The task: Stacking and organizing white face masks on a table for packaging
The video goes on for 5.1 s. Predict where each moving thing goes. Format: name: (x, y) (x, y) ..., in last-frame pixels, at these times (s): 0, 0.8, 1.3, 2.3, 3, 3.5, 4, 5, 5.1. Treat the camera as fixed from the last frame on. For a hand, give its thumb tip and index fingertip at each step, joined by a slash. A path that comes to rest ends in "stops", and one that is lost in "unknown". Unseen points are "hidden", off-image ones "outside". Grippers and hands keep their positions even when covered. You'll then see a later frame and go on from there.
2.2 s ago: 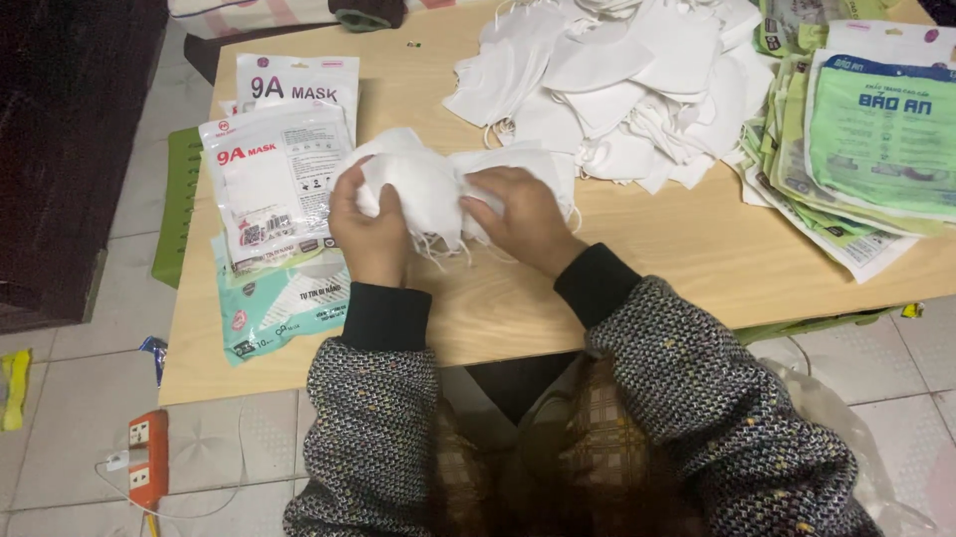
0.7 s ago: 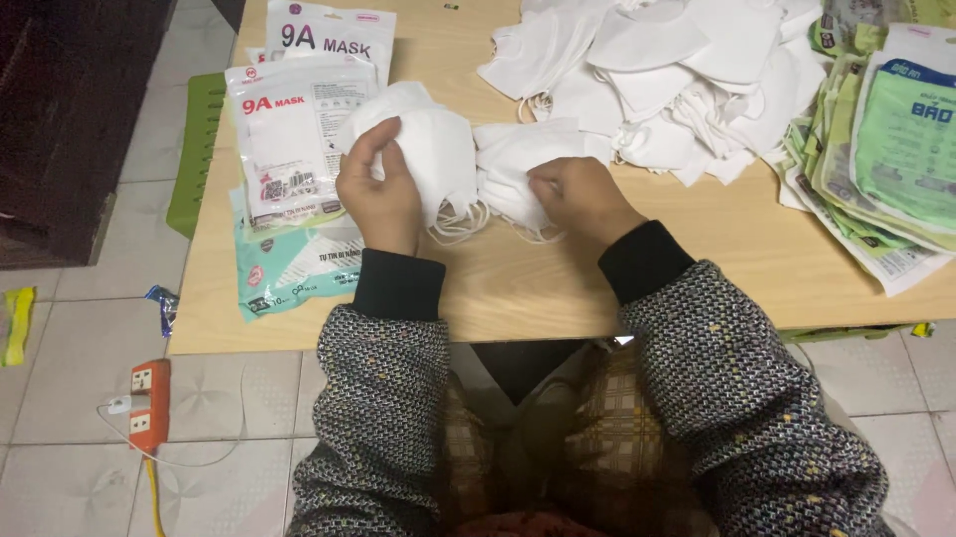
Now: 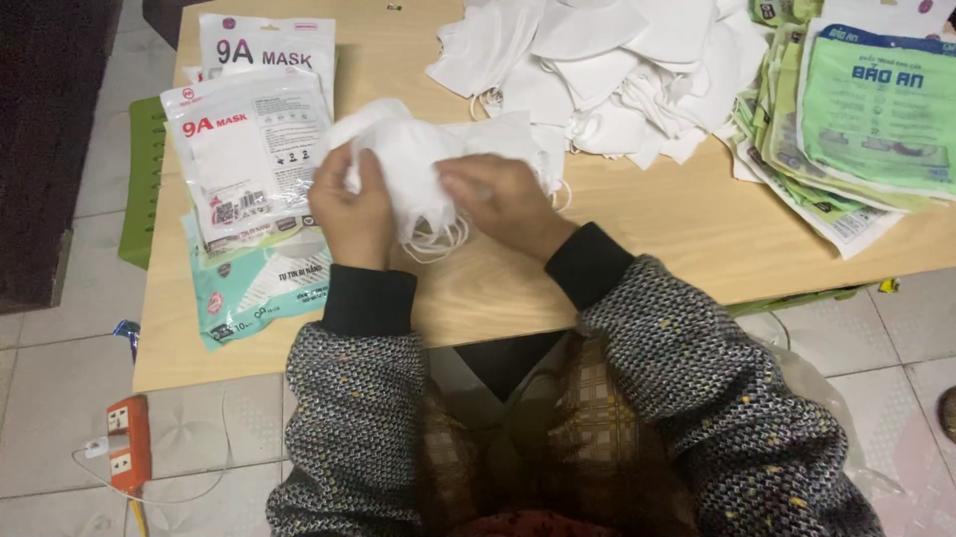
thick stack of white face masks: (400, 169) (375, 163) (398, 155) (393, 168) (389, 164) (384, 157) (367, 158) stops
left hand: (368, 154)/(368, 141) (335, 157)/(335, 131) (386, 164)/(368, 143) (380, 132)/(372, 140) (360, 164)/(364, 143) (398, 146)/(372, 147) (334, 163)/(319, 129) (335, 161)/(317, 127) (343, 162)/(338, 138)
right hand: (447, 181)/(434, 168) (519, 136)/(505, 122) (423, 198)/(409, 173) (443, 170)/(436, 155) (494, 173)/(500, 174) (421, 191)/(418, 180) (491, 202)/(485, 184) stops

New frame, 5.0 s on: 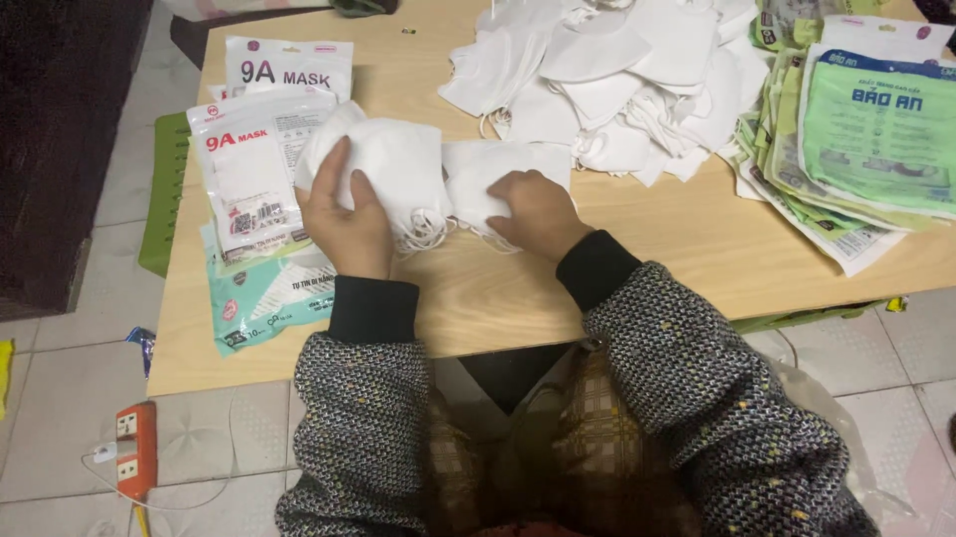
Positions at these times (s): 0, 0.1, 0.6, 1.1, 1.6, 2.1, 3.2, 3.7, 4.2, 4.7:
thick stack of white face masks: (388, 170) (392, 172) (390, 170) (410, 176) (365, 162) (472, 196) (490, 219) (495, 216) (497, 234) (448, 190)
small pile of white face masks: (496, 179) (496, 179) (496, 179) (496, 179) (520, 156) hidden (576, 140) stops
left hand: (356, 175)/(340, 143) (363, 176)/(359, 154) (357, 175)/(355, 156) (403, 176)/(386, 162) (326, 172)/(302, 156) (430, 193)/(408, 163) (504, 270)/(470, 187) (503, 248)/(485, 200) (499, 258)/(491, 217) (449, 185)/(426, 165)
right hand: (495, 217)/(491, 193) (501, 214)/(494, 197) (505, 200)/(511, 194) (435, 229)/(432, 202) (517, 216)/(485, 191) (535, 171)/(529, 87) (505, 263)/(497, 168) (499, 255)/(497, 179) (497, 250)/(501, 223) (520, 172)/(514, 133)

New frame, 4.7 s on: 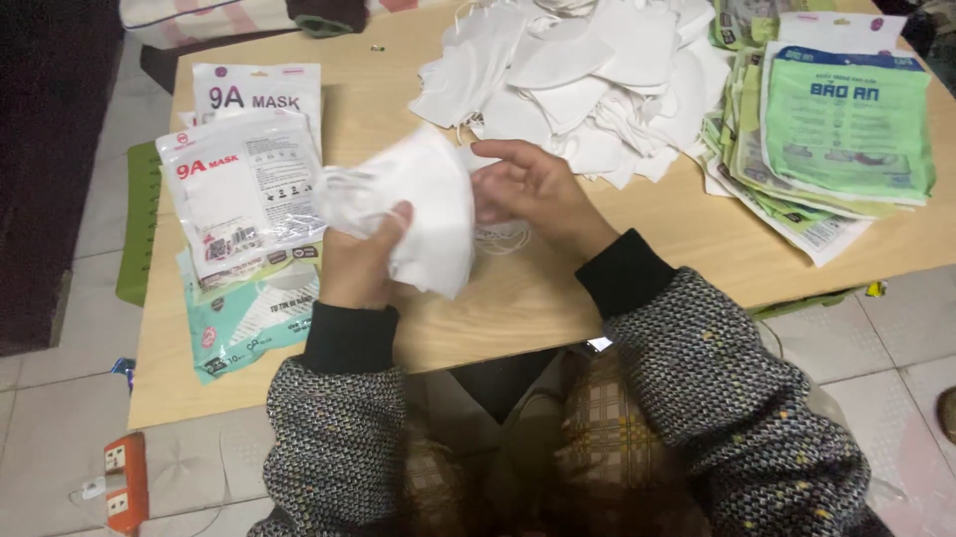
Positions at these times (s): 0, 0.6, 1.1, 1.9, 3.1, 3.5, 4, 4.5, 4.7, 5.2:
left hand: (415, 202)/(392, 182) (399, 190)/(402, 157) (390, 191)/(400, 162) (398, 186)/(407, 154) (413, 184)/(413, 146) (402, 194)/(402, 156) (410, 190)/(409, 150) (406, 194)/(406, 154) (411, 187)/(417, 150) (404, 188)/(415, 158)
right hand: (482, 185)/(475, 147) (466, 191)/(448, 183) (460, 198)/(448, 185) (461, 198)/(444, 174) (460, 188)/(454, 124) (460, 199)/(443, 165) (469, 189)/(447, 167) (468, 186)/(453, 143) (464, 207)/(450, 180) (465, 197)/(452, 142)

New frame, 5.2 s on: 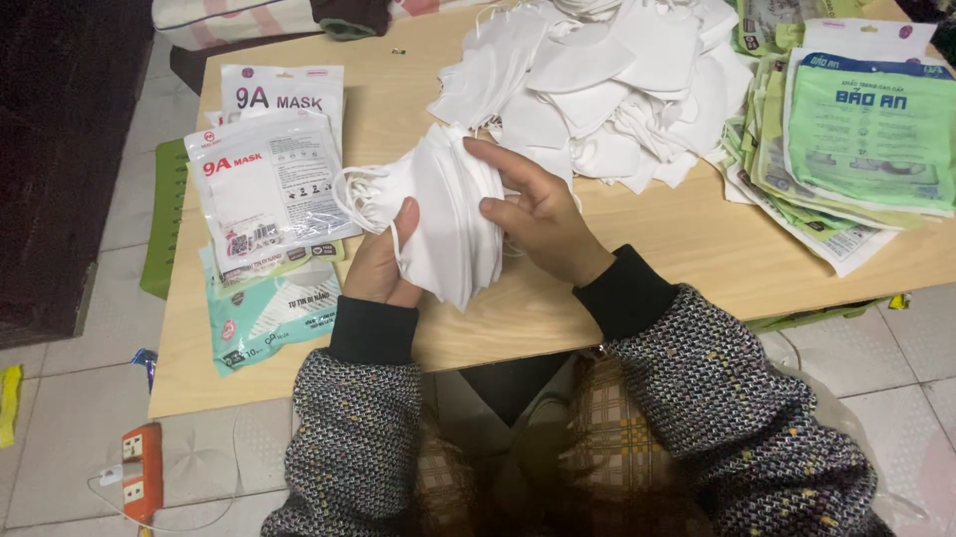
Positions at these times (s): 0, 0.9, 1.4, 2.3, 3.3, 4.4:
thick stack of white face masks: (445, 213) (444, 215) (446, 217) (521, 82) (360, 169) (363, 174)
single white face mask: hidden hidden hidden (466, 200) (515, 224) (515, 224)
green Bao An mask pouch: (869, 130) (869, 130) (869, 130) (869, 130) (888, 152) (834, 178)
left hand: (426, 191)/(437, 162) (428, 201)/(425, 165) (429, 201)/(427, 165) (444, 220)/(427, 199) (374, 206)/(341, 171) (383, 204)/(353, 173)
right hand: (484, 201)/(473, 147) (487, 191)/(470, 167) (485, 188)/(463, 169) (558, 133)/(552, 88) (842, 212)/(831, 199) (812, 140)/(825, 125)

